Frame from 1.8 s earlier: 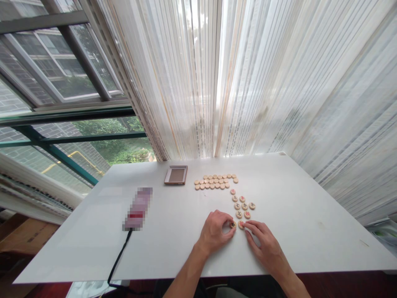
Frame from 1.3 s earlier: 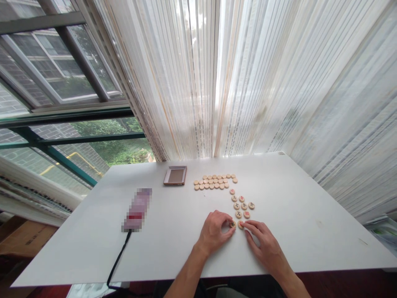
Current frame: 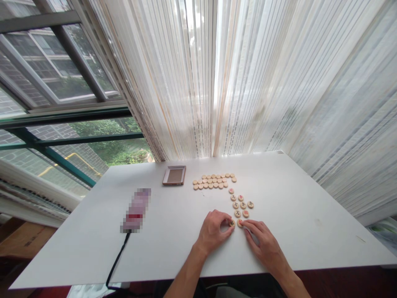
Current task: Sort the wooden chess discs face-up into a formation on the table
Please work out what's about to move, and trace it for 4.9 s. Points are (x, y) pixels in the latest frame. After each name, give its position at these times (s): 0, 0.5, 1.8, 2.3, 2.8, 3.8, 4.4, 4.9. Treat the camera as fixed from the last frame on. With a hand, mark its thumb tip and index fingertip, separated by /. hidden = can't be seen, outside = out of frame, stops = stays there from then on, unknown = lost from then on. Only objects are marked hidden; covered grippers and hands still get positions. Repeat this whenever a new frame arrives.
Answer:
wooden chess disc with red character: (234, 180) (234, 180) (234, 180) hidden hidden (227, 188) (216, 187) (221, 194)
left hand: (232, 228)/(233, 222) (231, 226)/(232, 220) (224, 210)/(227, 209) (236, 181)/(235, 179) (240, 178)/(236, 179) (228, 191)/(224, 191) (218, 188)/(218, 186) (221, 192)/(221, 192)
right hand: (247, 231)/(241, 222) (251, 219)/(246, 208) (254, 209)/(248, 201) (267, 204)/(262, 202) (268, 204)/(263, 203) (232, 189)/(229, 189) (222, 189)/(217, 187) (224, 198)/(220, 195)

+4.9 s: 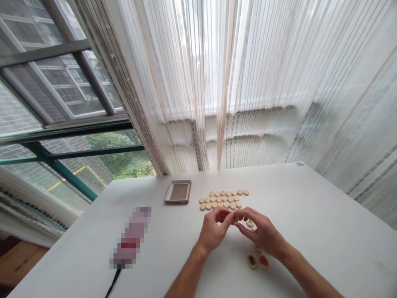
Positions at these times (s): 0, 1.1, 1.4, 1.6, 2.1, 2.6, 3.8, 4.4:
left hand: (235, 216)/(235, 215) (240, 225)/(240, 215) (240, 225)/(240, 216) (240, 224)/(239, 215) (237, 220)/(235, 215) (237, 221)/(235, 214) (239, 223)/(237, 217) (240, 224)/(237, 216)

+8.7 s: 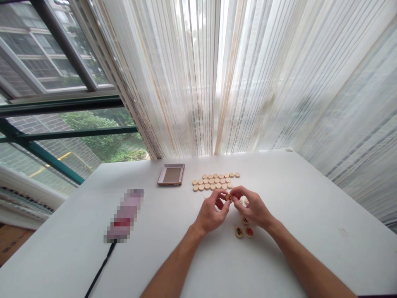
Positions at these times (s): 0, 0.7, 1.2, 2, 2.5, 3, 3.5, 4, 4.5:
wooden chess disc with red character: (228, 197) (227, 197) (225, 197) (223, 193) (226, 198) (230, 203) (235, 213) (236, 218) (237, 219)
left hand: (231, 203)/(229, 195) (226, 195)/(225, 194) (230, 199)/(226, 195) (225, 194)/(225, 187) (229, 196)/(227, 193) (234, 203)/(234, 200) (237, 212)/(238, 210) (239, 218)/(240, 218) (237, 216)/(238, 217)
right hand: (233, 198)/(230, 197) (230, 202)/(227, 197) (236, 194)/(233, 190) (237, 192)/(235, 191) (238, 191)/(235, 189) (246, 185)/(243, 183) stops

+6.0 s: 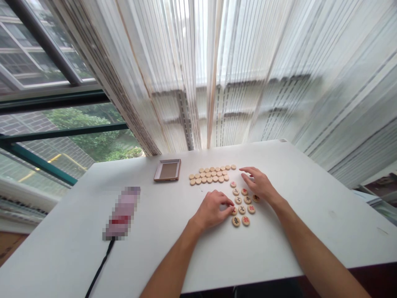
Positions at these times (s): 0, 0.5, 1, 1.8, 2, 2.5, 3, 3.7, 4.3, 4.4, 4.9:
wooden chess disc with black character: (234, 166) (234, 166) (233, 167) (230, 182) (229, 189) stops
left hand: (234, 209)/(236, 208) (234, 209)/(236, 209) (232, 202)/(233, 203) (226, 192)/(224, 182) (230, 196)/(228, 187) (226, 191)/(226, 187) (225, 190)/(226, 184) (228, 193)/(225, 185) (231, 195)/(228, 186) stops
right hand: (244, 175)/(239, 171) (243, 175)/(238, 170) (237, 173)/(233, 166) (233, 185)/(231, 182) (232, 190)/(230, 189) (230, 190)/(226, 187) (230, 191)/(227, 185) (229, 189)/(227, 185) (232, 187)/(230, 188) (231, 187)/(231, 188) (231, 191)/(228, 188)

